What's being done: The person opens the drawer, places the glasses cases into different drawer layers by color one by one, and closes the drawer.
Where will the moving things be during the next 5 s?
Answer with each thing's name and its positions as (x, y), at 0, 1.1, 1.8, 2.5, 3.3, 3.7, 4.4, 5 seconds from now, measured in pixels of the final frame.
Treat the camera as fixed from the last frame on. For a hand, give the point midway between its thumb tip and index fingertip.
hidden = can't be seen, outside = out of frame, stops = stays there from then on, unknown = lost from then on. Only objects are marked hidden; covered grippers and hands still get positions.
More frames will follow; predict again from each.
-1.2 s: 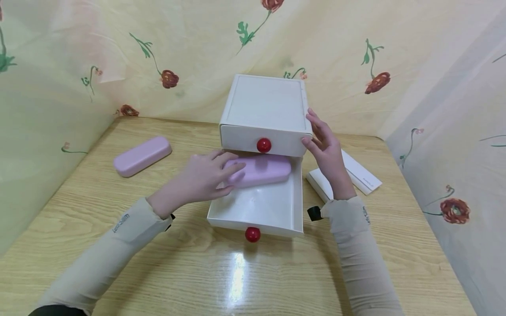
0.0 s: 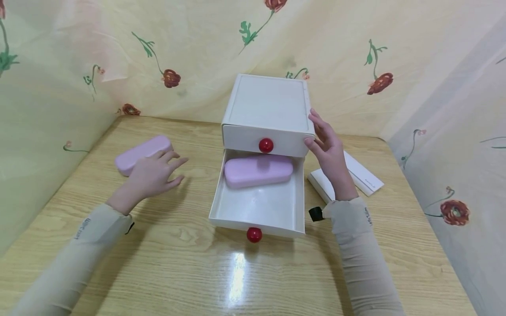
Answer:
lilac glasses case: (144, 153) (149, 151) (150, 155) (150, 156) (149, 156) (155, 156) (173, 156) (175, 164)
left hand: (193, 168) (165, 152) (162, 152) (161, 154) (157, 157) (162, 157) (174, 163) (174, 171)

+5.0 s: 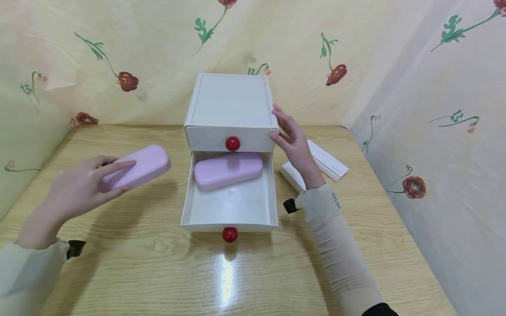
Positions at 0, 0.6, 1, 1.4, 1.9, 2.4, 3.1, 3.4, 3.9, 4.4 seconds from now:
lilac glasses case: (134, 170) (135, 175) (142, 178) (164, 183) (189, 185) (220, 191) (233, 197) stops
left hand: (137, 179) (139, 186) (146, 187) (167, 191) (193, 195) (222, 201) (239, 207) (238, 206) (238, 201) (239, 205)

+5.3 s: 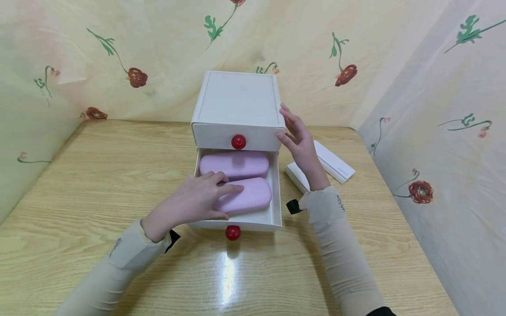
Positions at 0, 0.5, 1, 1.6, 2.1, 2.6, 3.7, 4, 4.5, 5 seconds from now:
lilac glasses case: (236, 197) (235, 197) (233, 198) (233, 198) (233, 198) (233, 198) (233, 198) (233, 196) (235, 187) (236, 173)
white drawer with red knob: (235, 201) (235, 201) (235, 201) (235, 201) (235, 201) (235, 201) (235, 201) (234, 200) (236, 191) (237, 180)
left hand: (243, 206) (242, 203) (229, 205) (215, 226) (220, 241) (229, 245) (241, 244) (242, 242) (244, 229) (246, 208)

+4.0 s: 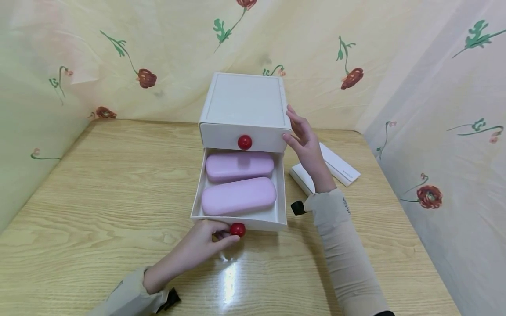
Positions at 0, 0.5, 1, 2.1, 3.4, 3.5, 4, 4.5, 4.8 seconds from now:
lilac glasses case: (240, 166) (241, 161) (239, 154) hidden hidden hidden hidden hidden hidden
lilac glasses case: (239, 196) (240, 187) (242, 173) (242, 155) hidden hidden hidden hidden hidden
white drawer with red knob: (240, 199) (241, 190) (242, 180) (243, 167) (244, 160) stops
left hand: (246, 242) (249, 229) (250, 208) (252, 179) (252, 168) (252, 167) (251, 170) (247, 164) (232, 147)

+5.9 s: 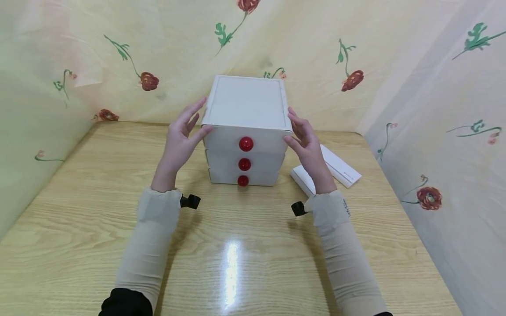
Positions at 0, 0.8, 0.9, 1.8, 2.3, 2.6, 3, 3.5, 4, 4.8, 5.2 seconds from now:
right hand: (294, 125) (293, 125) (293, 125) (305, 137) (301, 157) (289, 168) (273, 180) (262, 183) (254, 183) (248, 181) (247, 184)

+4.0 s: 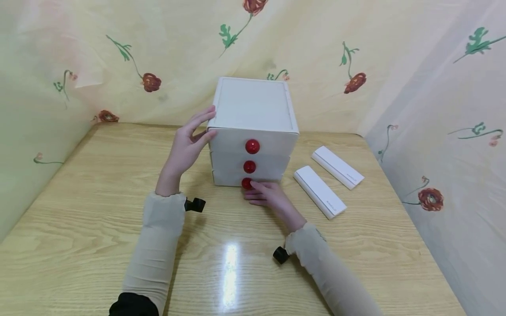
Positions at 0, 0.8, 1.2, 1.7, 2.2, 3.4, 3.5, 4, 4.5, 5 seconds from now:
white drawer with red knob: (247, 180) (247, 180) (247, 180) (247, 183) (247, 185) (246, 191) (247, 192) (247, 195) (248, 199) (248, 202)
right hand: (258, 185) (252, 183) (251, 186) (252, 191) (252, 195) (251, 209) (251, 210) (251, 215) (253, 223) (253, 228)

